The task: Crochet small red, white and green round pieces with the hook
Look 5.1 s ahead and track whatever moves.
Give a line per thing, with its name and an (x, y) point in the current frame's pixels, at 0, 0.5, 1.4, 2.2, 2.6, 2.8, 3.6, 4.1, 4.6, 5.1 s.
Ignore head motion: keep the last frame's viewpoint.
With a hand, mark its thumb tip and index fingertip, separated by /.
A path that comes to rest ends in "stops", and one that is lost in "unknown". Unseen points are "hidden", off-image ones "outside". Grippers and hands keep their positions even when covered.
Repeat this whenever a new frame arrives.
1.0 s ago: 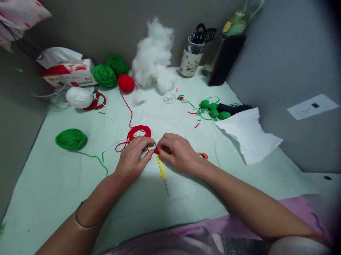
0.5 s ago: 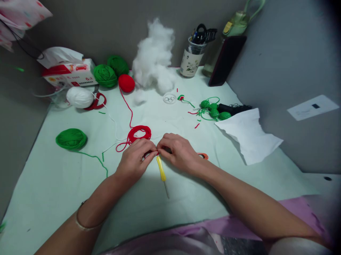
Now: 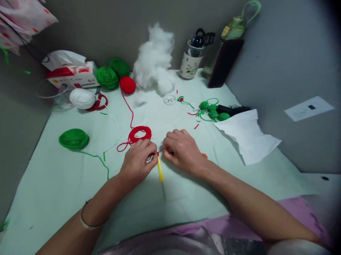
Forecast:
yellow-handled crochet hook: (160, 172) (160, 172) (160, 172) (160, 172) (160, 172) (160, 172) (162, 174) (160, 164) (178, 152) (185, 144)
orange thread snips: (204, 157) (182, 157) (164, 159) (170, 147) (179, 130) (172, 131) (182, 140) stops
small red crochet piece: (158, 154) (157, 155) (156, 155) (156, 156) (153, 156) (149, 157) (148, 157) (151, 162) (156, 167) (161, 155)
left hand: (155, 152)/(154, 159) (155, 153)/(155, 157) (153, 155)/(155, 157) (153, 154)/(154, 158) (150, 151)/(152, 156) (145, 150)/(148, 155) (132, 148)/(140, 147) (154, 160)/(161, 164) (161, 158)/(159, 159) (153, 154)/(157, 157)
right hand: (166, 148)/(167, 153) (190, 157)/(187, 157) (164, 156)/(179, 168) (172, 148)/(174, 157) (183, 136)/(182, 142) (166, 132)/(173, 137) (164, 173)/(159, 175) (156, 179)/(154, 181) (162, 158)/(158, 160) (168, 150)/(164, 150)

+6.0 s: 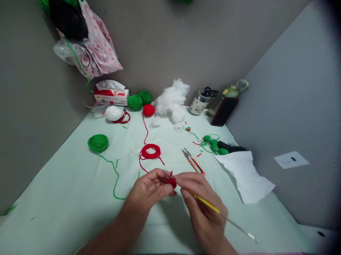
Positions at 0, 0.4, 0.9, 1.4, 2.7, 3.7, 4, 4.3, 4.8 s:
yellow-handled crochet hook: (208, 205) (196, 185) (238, 190) (225, 187) (214, 181) (188, 173) (190, 184) (196, 186) (202, 204)
small red crochet piece: (172, 183) (174, 185) (224, 198) (208, 194) (201, 186) (173, 184) (175, 201) (180, 200) (173, 194)
white yarn strand: (133, 142) (133, 142) (134, 151) (128, 132) (130, 132) (156, 155) (166, 176) (173, 173) (167, 170)
left hand: (176, 182)/(171, 179) (176, 186)/(164, 173) (135, 153)/(135, 157) (130, 132)/(128, 133) (130, 132)/(128, 137) (159, 155)/(156, 161) (158, 153)/(172, 167) (174, 175)/(181, 177) (176, 178)/(175, 165)
right hand: (183, 189)/(174, 182) (178, 184)/(175, 180) (224, 191)/(222, 192) (208, 188)/(207, 187) (201, 180)/(200, 181) (167, 175)/(168, 178) (169, 191)/(168, 192) (173, 191)/(173, 192) (174, 191)/(176, 192)

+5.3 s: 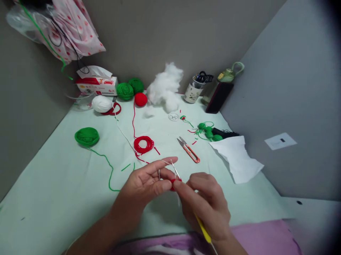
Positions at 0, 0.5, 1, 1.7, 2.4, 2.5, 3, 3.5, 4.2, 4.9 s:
yellow-handled crochet hook: (203, 229) (201, 184) (208, 168) (185, 212) (180, 216) (194, 208) (203, 178) (197, 164) (207, 168) (207, 188)
small red crochet piece: (174, 184) (173, 177) (165, 174) (166, 179) (167, 185) (167, 186) (171, 183) (168, 175) stops
white yarn strand: (172, 164) (163, 160) (159, 160) (156, 164) (156, 167) (164, 164) (164, 167) (162, 163) (161, 164) (155, 162)
left hand: (175, 176)/(175, 158) (177, 172)/(175, 153) (170, 167)/(169, 154) (173, 171)/(168, 153) (171, 169)/(167, 152) (170, 170)/(170, 155) (174, 179)/(173, 163) (169, 172)/(170, 160) (167, 174)/(171, 165) (168, 177)/(164, 158)
right hand: (181, 182)/(171, 182) (178, 175)/(174, 172) (197, 165)/(186, 164) (172, 184)/(163, 172) (172, 184)/(163, 172) (175, 184)/(167, 173) (186, 173)/(177, 173) (187, 161)/(180, 166) (195, 166)/(184, 171) (182, 178)/(174, 177)

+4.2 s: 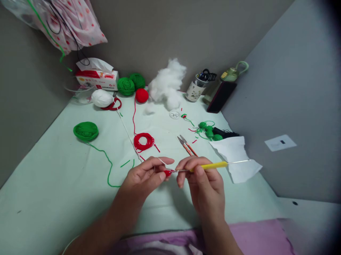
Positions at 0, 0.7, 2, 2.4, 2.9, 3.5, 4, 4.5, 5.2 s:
yellow-handled crochet hook: (210, 166) (208, 186) (196, 172) (198, 175) (200, 175) (199, 182) (203, 177) (210, 200) (203, 205)
small red crochet piece: (167, 173) (169, 174) (174, 188) (176, 191) (177, 190) (173, 196) (180, 190) (174, 177) (172, 175)
white yarn strand: (161, 161) (155, 159) (165, 161) (161, 158) (161, 159) (162, 156) (164, 169) (155, 162) (154, 163)
left hand: (167, 171)/(172, 162) (169, 175)/(165, 155) (168, 167)/(175, 157) (165, 165)/(170, 150) (165, 165)/(171, 154) (160, 162)/(169, 155) (172, 168)/(179, 163) (167, 169)/(165, 163) (168, 165)/(159, 162)
right hand: (197, 164)/(186, 169) (183, 176)/(175, 174) (178, 182)/(179, 181) (177, 187)/(184, 190) (177, 186)/(185, 189) (172, 193)/(178, 196) (179, 189)/(186, 190) (180, 180)/(176, 186) (178, 181)/(173, 182)

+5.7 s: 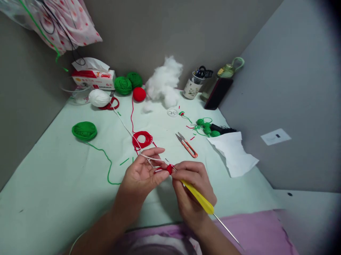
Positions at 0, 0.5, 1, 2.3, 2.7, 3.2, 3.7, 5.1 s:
yellow-handled crochet hook: (199, 198) (192, 211) (207, 207) (208, 164) (212, 167) (220, 177) (209, 211) (208, 173)
small red crochet piece: (169, 169) (168, 172) (165, 187) (199, 188) (200, 196) (185, 188) (172, 173) (176, 179)
white yarn strand: (152, 159) (151, 162) (155, 169) (145, 170) (167, 187) (117, 155) (159, 154) (168, 163)
left hand: (170, 168)/(162, 150) (169, 169)/(166, 150) (170, 182)/(172, 164) (145, 161)/(150, 158) (172, 146)/(165, 173) (169, 200)/(168, 178) (179, 172)/(174, 150) (180, 174)/(181, 159)
right hand: (175, 175)/(170, 177) (171, 182)/(162, 178) (174, 191)/(166, 186) (203, 171)/(201, 176) (205, 176)/(202, 182) (201, 176)/(195, 179) (175, 181)/(170, 174) (193, 171)/(186, 172)

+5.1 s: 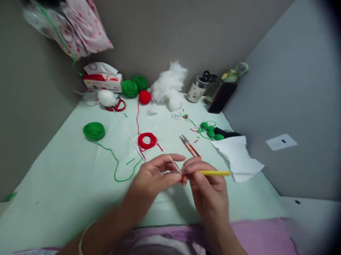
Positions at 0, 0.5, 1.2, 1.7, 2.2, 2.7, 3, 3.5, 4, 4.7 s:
yellow-handled crochet hook: (213, 173) (216, 174) (216, 172) (221, 202) (189, 218) (200, 222) (198, 224) (196, 230) (199, 228) (197, 227)
small red crochet piece: (181, 178) (181, 176) (171, 177) (173, 175) (174, 173) (174, 175) (173, 175) (174, 178) (173, 178) (175, 176)
white yarn strand: (174, 163) (174, 160) (166, 161) (164, 160) (163, 156) (164, 158) (166, 160) (164, 160) (165, 164) (166, 164)
left hand: (186, 174)/(186, 160) (191, 177)/(187, 158) (174, 170)/(175, 158) (171, 171)/(173, 157) (178, 170)/(172, 150) (172, 167)/(173, 154) (176, 171)/(174, 156) (174, 168)/(175, 157) (172, 169)/(172, 160) (170, 179)/(175, 160)
right hand: (198, 171)/(191, 172) (198, 171)/(192, 172) (196, 172)/(188, 174) (189, 187)/(182, 182) (176, 183)/(165, 178) (182, 189)/(173, 180) (182, 192)/(170, 182) (182, 192)/(168, 184) (183, 192)/(171, 183) (182, 188)/(171, 180)

